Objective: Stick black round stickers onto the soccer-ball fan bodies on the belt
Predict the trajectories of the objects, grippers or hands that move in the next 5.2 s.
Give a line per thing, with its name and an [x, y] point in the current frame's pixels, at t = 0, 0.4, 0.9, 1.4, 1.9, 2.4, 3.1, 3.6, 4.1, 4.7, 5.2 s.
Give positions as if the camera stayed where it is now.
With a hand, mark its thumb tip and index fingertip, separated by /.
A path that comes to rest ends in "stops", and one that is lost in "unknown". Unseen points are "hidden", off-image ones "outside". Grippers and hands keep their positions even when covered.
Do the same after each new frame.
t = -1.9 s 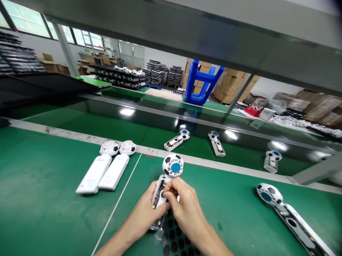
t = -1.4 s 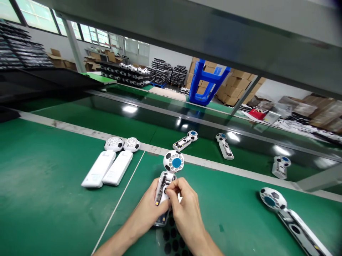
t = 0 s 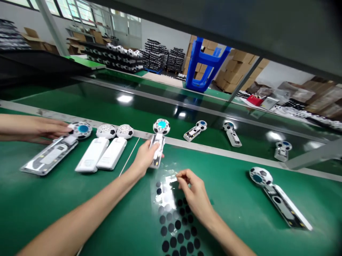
white soccer-ball fan: [158, 143] [189, 122] stops
white soccer-ball fan: [115, 148] [115, 148] [130, 149] [162, 171] [161, 171] [159, 171] [159, 154] [131, 123] stops
white soccer-ball fan: [95, 149] [95, 149] [95, 149] [95, 149] [95, 149] [95, 149] [95, 149] [116, 154] [137, 159] [160, 173] [159, 173]
black round sticker: hidden hidden [165, 188] [164, 171] [162, 175] [161, 175] hidden hidden hidden hidden hidden
black round sticker: hidden hidden hidden hidden hidden hidden hidden [166, 192] [170, 181] [160, 174] [159, 176]
left hand: [159, 142]/[161, 144] [140, 126]/[134, 125] [135, 144]/[134, 148] [167, 178]/[166, 162] [166, 181]/[166, 162] [165, 178]/[164, 161] [159, 150]/[162, 152] [125, 133]/[117, 126] [134, 154]/[143, 157] [165, 181]/[165, 164] [163, 182]/[165, 164]
right hand: [177, 177]/[173, 178] [167, 190]/[161, 189] [170, 185]/[164, 189] [169, 169]/[163, 173] [168, 173]/[162, 178] [166, 172]/[161, 178] [182, 177]/[176, 176] [176, 199]/[169, 200] [172, 180]/[173, 182] [166, 172]/[160, 177] [165, 173]/[159, 179]

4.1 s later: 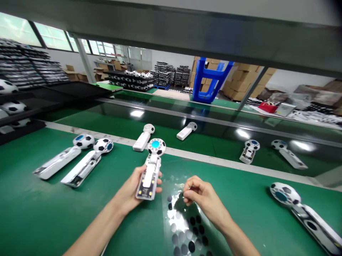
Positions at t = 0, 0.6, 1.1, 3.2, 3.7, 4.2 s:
white soccer-ball fan: [151, 171] [173, 184] [172, 184] hidden hidden [190, 134]
white soccer-ball fan: [87, 164] [87, 164] [87, 164] hidden hidden [163, 169]
black round sticker: [182, 195] [173, 187] [172, 189] hidden hidden hidden
left hand: [148, 166]/[156, 169] [177, 194]/[177, 177] [176, 195]/[177, 176] unknown
right hand: [184, 193]/[185, 196] [178, 184]/[173, 189] [177, 185]/[172, 192] unknown

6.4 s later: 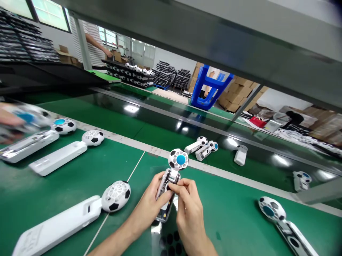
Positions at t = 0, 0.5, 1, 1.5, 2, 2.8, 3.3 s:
white soccer-ball fan: [170, 185] [169, 185] [172, 137] [166, 135] stops
white soccer-ball fan: [72, 218] [72, 218] [72, 218] [87, 215] [140, 191] [171, 186] [170, 186]
black round sticker: hidden hidden hidden [179, 223] [183, 217] [168, 192] [168, 190]
left hand: [172, 188]/[170, 174] [170, 183]/[168, 174] [173, 136]/[172, 137] [93, 210]/[85, 189] [136, 178]/[144, 189] [169, 198]/[169, 171] [170, 195]/[167, 170]
right hand: [180, 195]/[168, 188] [182, 200]/[173, 181] [188, 234]/[181, 231] [188, 235]/[183, 238] [186, 211]/[187, 218] [173, 189]/[167, 196] [173, 189]/[168, 196]

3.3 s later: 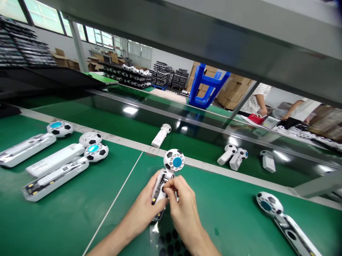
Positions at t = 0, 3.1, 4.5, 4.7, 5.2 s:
white soccer-ball fan: [166, 184] [163, 136] stops
white soccer-ball fan: [65, 174] [173, 186] [166, 192] stops
black round sticker: hidden [184, 186] [166, 195] [164, 192] hidden
left hand: [168, 194]/[165, 169] [172, 183]/[170, 178] [171, 200]/[172, 176] [168, 191]/[169, 175] [167, 189]/[169, 180]
right hand: [170, 188]/[165, 195] [181, 181]/[181, 184] [174, 197]/[166, 200] [176, 202]/[164, 190] [179, 202]/[169, 180]

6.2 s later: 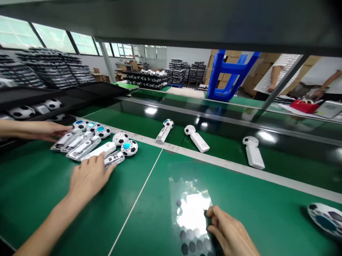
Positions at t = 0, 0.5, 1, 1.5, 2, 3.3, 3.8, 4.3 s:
white soccer-ball fan: [114, 158] [123, 167] [191, 184] [190, 187] [192, 188] [172, 169] [153, 126] [251, 154]
white soccer-ball fan: hidden hidden hidden hidden hidden [93, 171] [93, 171] [120, 164]
black round sticker: [207, 213] [207, 213] [197, 187] [189, 189] [191, 191] hidden hidden hidden
left hand: [115, 160]/[106, 154] [130, 168]/[116, 173] [192, 190]/[192, 179] [189, 195]/[191, 179] [190, 196]/[192, 181] [169, 161]/[176, 166] [156, 118]/[154, 119] [120, 172]/[114, 163]
right hand: [214, 225]/[211, 225] [211, 207]/[210, 216] [199, 187]/[198, 192] [196, 190]/[190, 194] [196, 190]/[191, 195] unknown

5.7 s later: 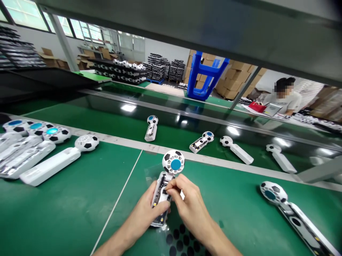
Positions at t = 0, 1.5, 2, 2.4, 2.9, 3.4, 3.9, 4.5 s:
white soccer-ball fan: [165, 188] [151, 156] [146, 132] stops
white soccer-ball fan: hidden [70, 221] [70, 221] [118, 208] [164, 197] [146, 189] [154, 199] [165, 196]
black round sticker: hidden hidden hidden [181, 220] [187, 196] [176, 198] [174, 201] [170, 198]
left hand: [170, 199]/[169, 186] [152, 151]/[156, 156] [125, 161]/[120, 151] unknown
right hand: [171, 187]/[167, 195] [189, 201]/[180, 194] [188, 227]/[182, 225] [189, 228]/[185, 231] [185, 195]/[186, 196] [176, 199]/[179, 199] [174, 198]/[176, 199] [173, 199]/[172, 204]

